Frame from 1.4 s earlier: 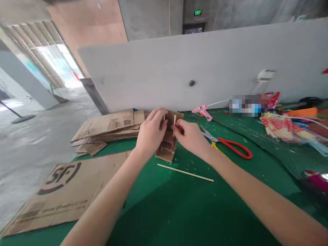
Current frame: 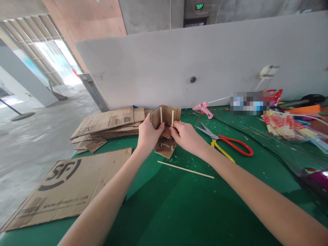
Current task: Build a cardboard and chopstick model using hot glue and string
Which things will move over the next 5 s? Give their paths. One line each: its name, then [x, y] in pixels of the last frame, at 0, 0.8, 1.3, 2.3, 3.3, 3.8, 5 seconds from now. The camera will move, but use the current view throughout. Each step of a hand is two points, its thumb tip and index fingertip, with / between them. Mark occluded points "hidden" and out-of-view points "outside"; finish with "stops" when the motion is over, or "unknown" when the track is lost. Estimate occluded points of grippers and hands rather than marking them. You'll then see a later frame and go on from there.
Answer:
cardboard and chopstick model: [166, 131] [166, 132] [167, 128] [165, 121] [157, 159] [158, 153] [149, 148]
left hand: [162, 123]/[158, 118] [162, 123]/[159, 120] [164, 122]/[167, 119] [163, 125]/[164, 127] [172, 132]/[170, 134] [165, 147]/[161, 141] [164, 141]/[165, 143]
right hand: [172, 128]/[174, 134] [172, 128]/[173, 134] [166, 139]/[173, 133] [179, 127]/[180, 118] [175, 130]/[169, 128] [173, 136]/[168, 130] [173, 142]/[170, 139]

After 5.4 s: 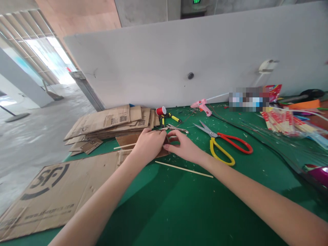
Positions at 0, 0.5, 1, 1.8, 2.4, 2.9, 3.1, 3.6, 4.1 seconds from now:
cardboard and chopstick model: [142, 146] [159, 138] [156, 131] [169, 129] [169, 129] [169, 129] [166, 127] [159, 126] [157, 125]
left hand: [163, 142]/[163, 141] [149, 132]/[149, 118] [147, 107]/[149, 114] unknown
right hand: [166, 144]/[165, 137] [180, 136]/[178, 129] [167, 150]/[166, 134] [176, 132]/[170, 130] [176, 133]/[174, 129] [175, 134]/[171, 132] [174, 134]/[169, 130] [177, 137]/[174, 135] [192, 136]/[196, 139]

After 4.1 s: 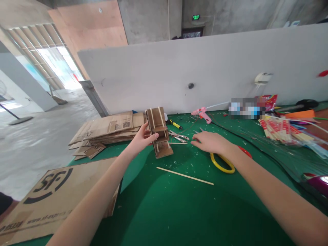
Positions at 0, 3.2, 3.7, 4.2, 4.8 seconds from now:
cardboard and chopstick model: [159, 132] [112, 113] [130, 120] [145, 128] [161, 137]
pink hot glue gun: [201, 113] [222, 102] [281, 74] [214, 115] [192, 155]
left hand: [159, 133]/[153, 124] [96, 101]/[120, 100] [126, 109]/[128, 110] unknown
right hand: [192, 143]/[196, 145] [215, 110]/[217, 110] [259, 87]/[260, 90] [211, 122]/[216, 125] [190, 163]/[194, 167]

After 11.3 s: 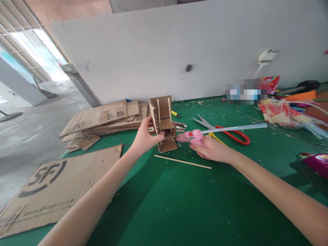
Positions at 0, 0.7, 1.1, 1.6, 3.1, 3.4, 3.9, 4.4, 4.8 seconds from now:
pink hot glue gun: [191, 137] [189, 141] [189, 141] [190, 141] [187, 144] [183, 149] [181, 151] stops
right hand: [191, 145]/[202, 155] [189, 148]/[183, 145] [189, 149]/[185, 148] [188, 148]/[185, 148] [187, 149]/[188, 151] [187, 153]/[190, 154] [186, 156]/[189, 153] stops

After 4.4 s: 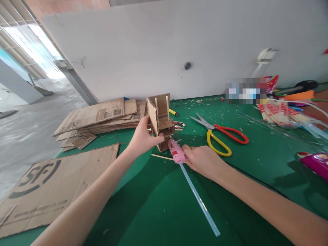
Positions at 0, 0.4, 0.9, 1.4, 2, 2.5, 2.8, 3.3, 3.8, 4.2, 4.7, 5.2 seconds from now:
pink hot glue gun: [177, 152] [176, 151] [176, 152] [176, 152] [176, 151] [176, 151] [175, 151] [175, 151] [175, 150] [180, 151] [185, 143] [185, 143]
left hand: [162, 135]/[158, 120] [163, 135]/[158, 121] [163, 135]/[158, 121] [163, 135]/[158, 121] [163, 135]/[159, 122] [163, 135]/[159, 121] [163, 135]/[159, 121] [163, 136]/[158, 122] [161, 132]/[157, 120] [158, 132]/[156, 120] [157, 133]/[157, 120] [155, 134]/[156, 123]
right hand: [185, 156]/[186, 154] [185, 156]/[186, 153] [186, 156]/[186, 154] [186, 156]/[186, 153] [184, 155]/[185, 153] [184, 155]/[186, 153] [184, 155]/[185, 153] [184, 154]/[185, 153] [185, 154]/[185, 151] [186, 154]/[187, 151] [186, 147]/[181, 146] [186, 148]/[175, 141]

